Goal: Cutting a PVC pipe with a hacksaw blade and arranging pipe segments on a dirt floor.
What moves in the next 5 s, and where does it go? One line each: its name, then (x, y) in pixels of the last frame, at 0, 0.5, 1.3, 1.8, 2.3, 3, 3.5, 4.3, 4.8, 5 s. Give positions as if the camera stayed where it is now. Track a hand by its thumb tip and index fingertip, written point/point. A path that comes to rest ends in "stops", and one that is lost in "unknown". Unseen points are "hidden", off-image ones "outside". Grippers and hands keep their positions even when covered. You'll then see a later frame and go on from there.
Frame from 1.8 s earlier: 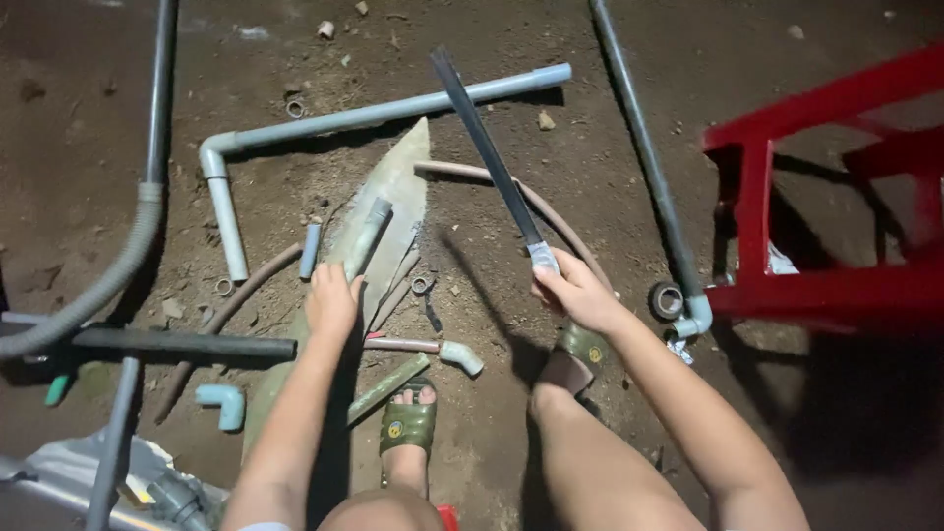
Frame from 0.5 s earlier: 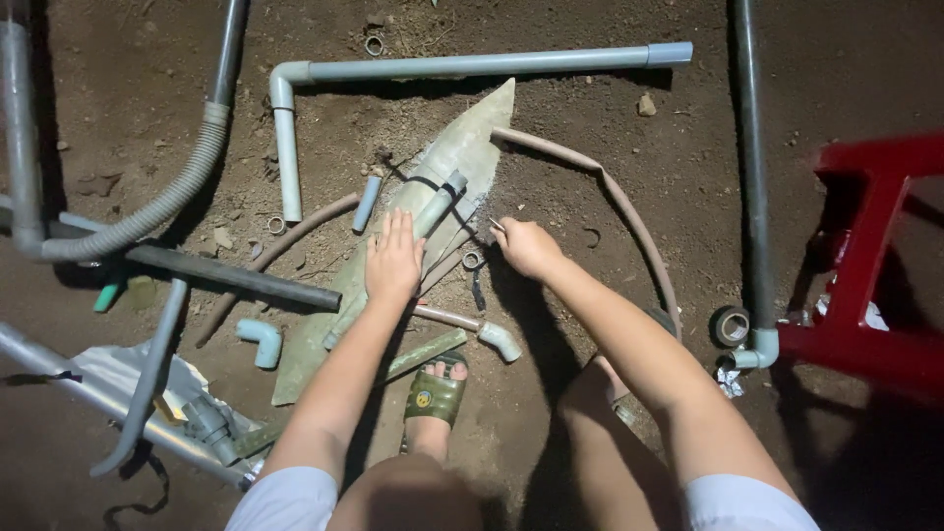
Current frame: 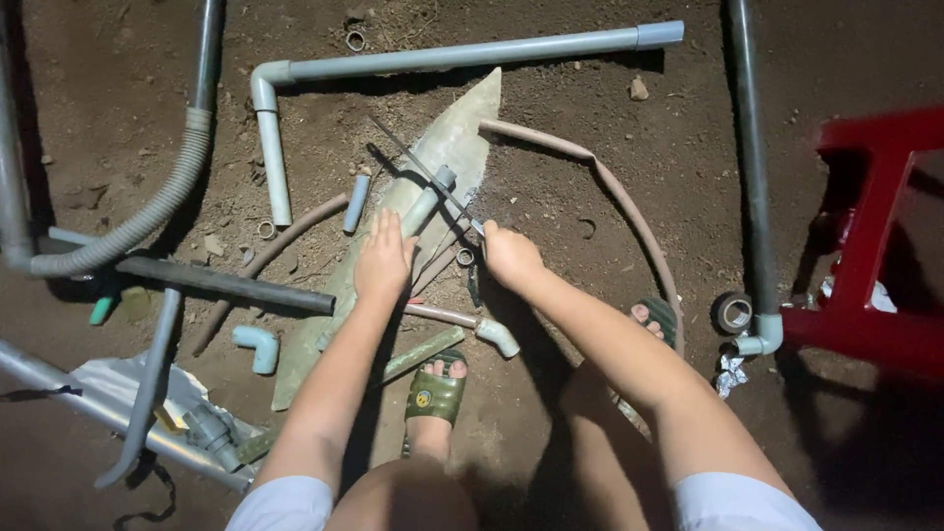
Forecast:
hacksaw blade with taped handle: (429, 177) (448, 162) (442, 160) (434, 182) (439, 194) (456, 201) (483, 223) (444, 197) (452, 198) (481, 219)
short straight grey PVC pipe: (413, 220) (414, 221) (412, 225) (414, 225) (424, 214) (428, 209) stops
left hand: (416, 239)/(394, 212) (416, 239)/(396, 211) (409, 244)/(394, 218) (417, 247)/(393, 216) (430, 228)/(410, 194) (433, 226)/(412, 196) (433, 226)/(413, 198) stops
right hand: (490, 241)/(494, 239) (491, 219)/(492, 220) (494, 232)/(491, 231) (484, 237)/(484, 236) (484, 243)/(485, 246) (503, 257)/(508, 264) (535, 281)/(540, 286) (489, 239)/(492, 248) (495, 242)/(501, 248) (526, 272)/(532, 280)

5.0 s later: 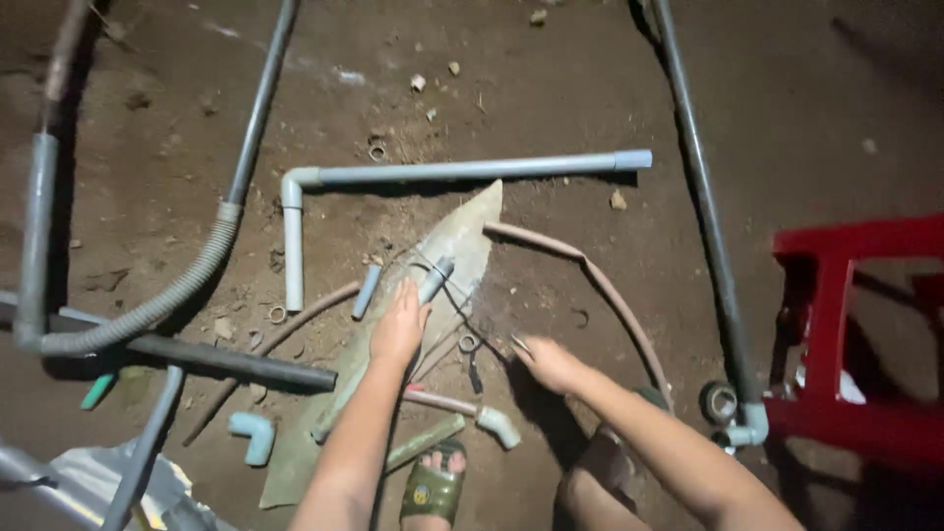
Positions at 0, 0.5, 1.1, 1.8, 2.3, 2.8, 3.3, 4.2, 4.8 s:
hacksaw blade with taped handle: (472, 298) (459, 290) (456, 283) (458, 292) (457, 284) (481, 305) (489, 318) (441, 274) (447, 275)
right hand: (514, 348)/(520, 357) (496, 334)/(502, 342) (494, 327)/(498, 335) (495, 334)/(503, 349) (496, 327)/(498, 334) (523, 353)/(527, 359) (538, 372)/(539, 377) (481, 317)/(486, 325) (482, 321)/(488, 331)

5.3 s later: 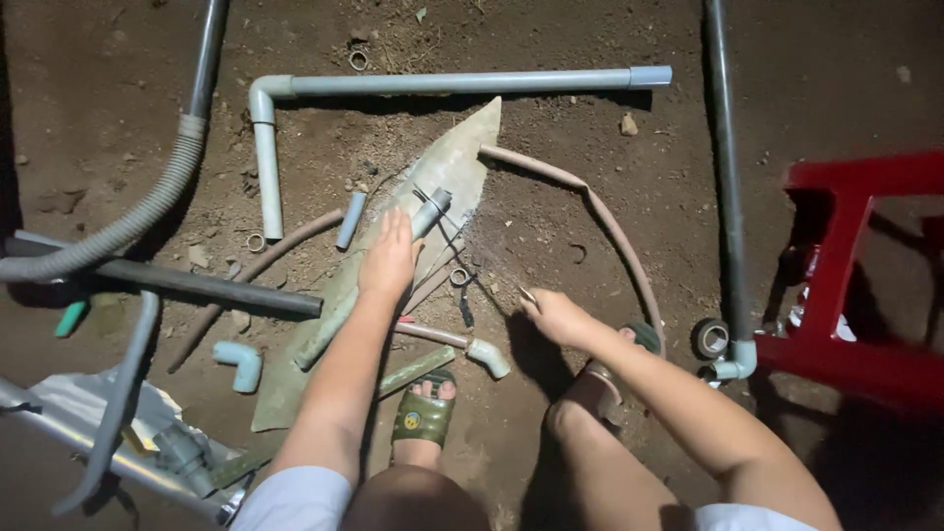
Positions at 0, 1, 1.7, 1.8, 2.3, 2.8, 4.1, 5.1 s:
hacksaw blade with taped handle: (475, 248) (455, 231) (459, 230) (473, 242) (439, 212) (464, 235) (432, 202) (473, 237)
right hand: (523, 302)/(529, 313) (498, 279)/(501, 287) (506, 279)/(511, 287) (525, 297)/(528, 305) (482, 259)/(487, 268) (512, 287)/(517, 296) (466, 246)/(472, 256) (525, 290)/(530, 298)

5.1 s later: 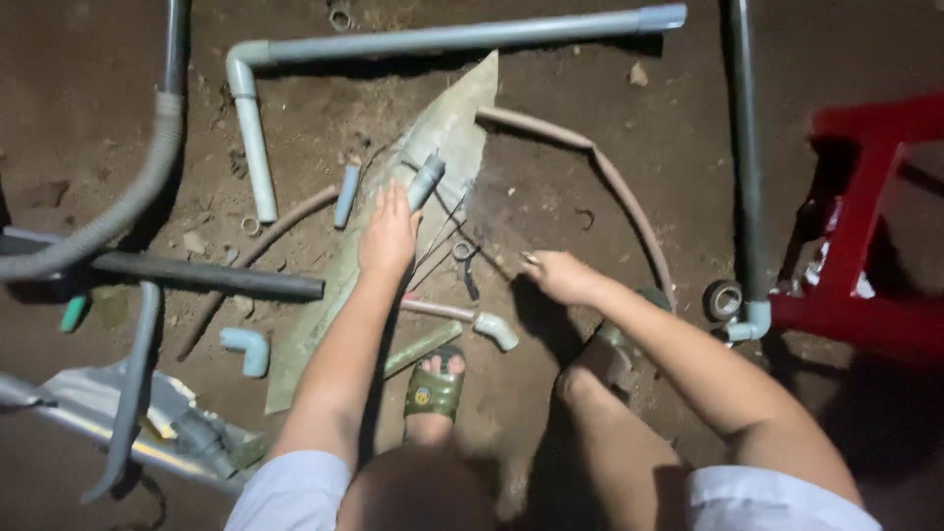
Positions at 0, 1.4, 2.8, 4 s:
hacksaw blade with taped handle: (470, 214) (465, 197) (474, 203) (440, 174)
right hand: (525, 267)/(531, 275) (516, 252)/(522, 261) (522, 261)/(531, 271) (479, 224)/(493, 238)

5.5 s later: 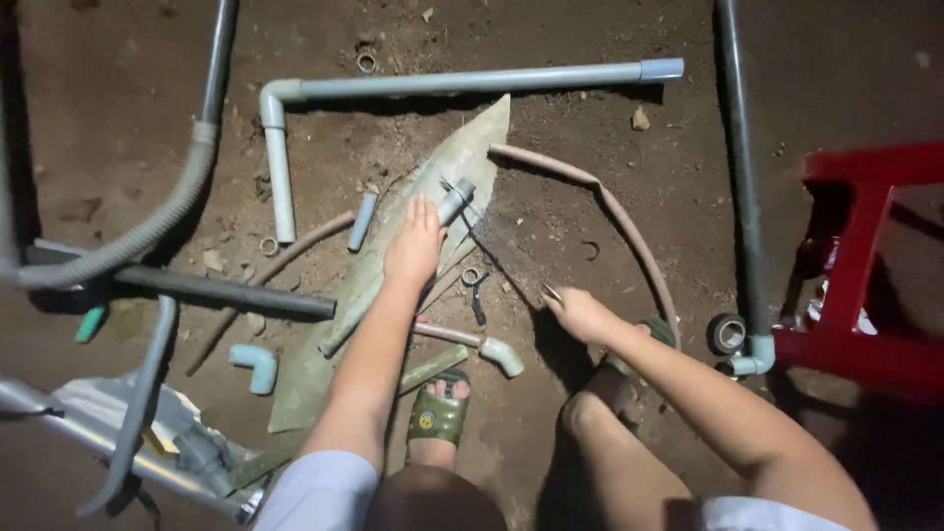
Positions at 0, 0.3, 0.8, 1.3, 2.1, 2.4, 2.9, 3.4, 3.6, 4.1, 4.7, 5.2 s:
hacksaw blade with taped handle: (501, 242) (480, 214) (526, 256) (532, 252) (458, 196) (453, 192) (456, 195) (471, 205) (450, 187) (494, 224) (515, 256) (505, 278)
short straight grey PVC pipe: (443, 212) (443, 211) (441, 211) (438, 210) (438, 208) (437, 208) (440, 206) (438, 206) (438, 206) (441, 206) (437, 272) (454, 319)
left hand: (445, 232)/(427, 203) (445, 228)/(427, 200) (443, 228)/(425, 199) (442, 227)/(422, 200) (442, 225)/(422, 199) (442, 225)/(421, 198) (442, 225)/(423, 197) (441, 224)/(422, 196) (439, 223)/(420, 196) (449, 230)/(426, 197) (461, 264)/(452, 241) (491, 291)/(474, 306)
right hand: (542, 294)/(554, 311) (516, 267)/(533, 282) (576, 318)/(588, 333) (582, 304)/(589, 319) (494, 239)/(500, 252) (490, 240)/(496, 253) (493, 244)/(500, 259) (508, 260)/(522, 277) (484, 234)/(495, 248) (539, 285)/(548, 298) (631, 331)/(646, 325) (630, 357)/(639, 355)

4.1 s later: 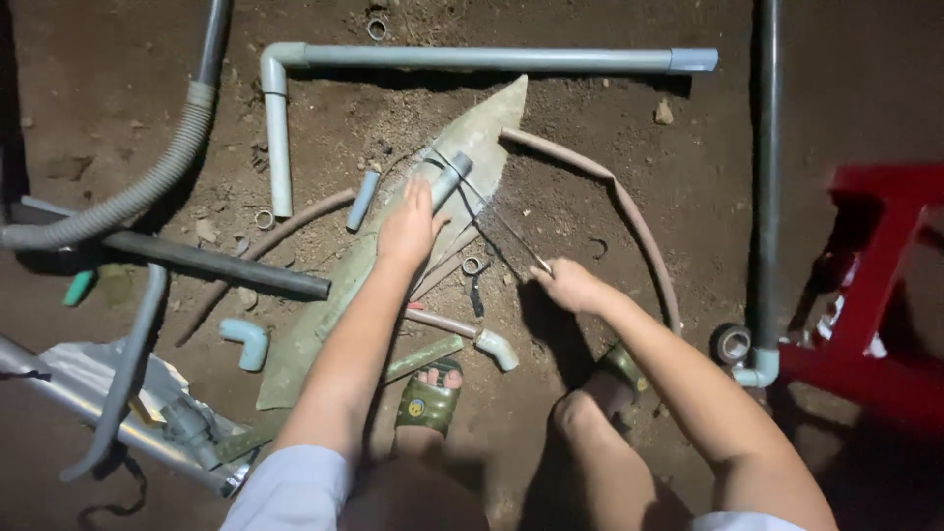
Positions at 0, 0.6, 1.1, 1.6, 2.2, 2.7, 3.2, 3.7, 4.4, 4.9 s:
hacksaw blade with taped handle: (493, 212) (512, 248) (500, 270) (570, 269) (552, 235) (487, 218) (495, 211) (446, 184) (441, 183) (452, 192)
short straight grey PVC pipe: (438, 192) (430, 261) (445, 312) (446, 314) (437, 312) (437, 250) (425, 222) (422, 197) stops
left hand: (445, 216)/(423, 181) (455, 254)/(447, 229) (485, 284)/(467, 299) (493, 282)/(476, 286) (486, 269)/(475, 269) (459, 254)/(437, 242) (452, 222)/(418, 224) (437, 207)/(410, 195) (436, 210)/(409, 187) (435, 210)/(410, 188)
right hand: (535, 278)/(544, 291) (628, 330)/(643, 326) (625, 358)/(634, 355) (604, 341)/(605, 343) (590, 299)/(586, 291) (553, 296)/(553, 303) (533, 286)/(532, 292) (487, 239)/(492, 251) (483, 244)/(487, 256) (502, 250)/(505, 259)

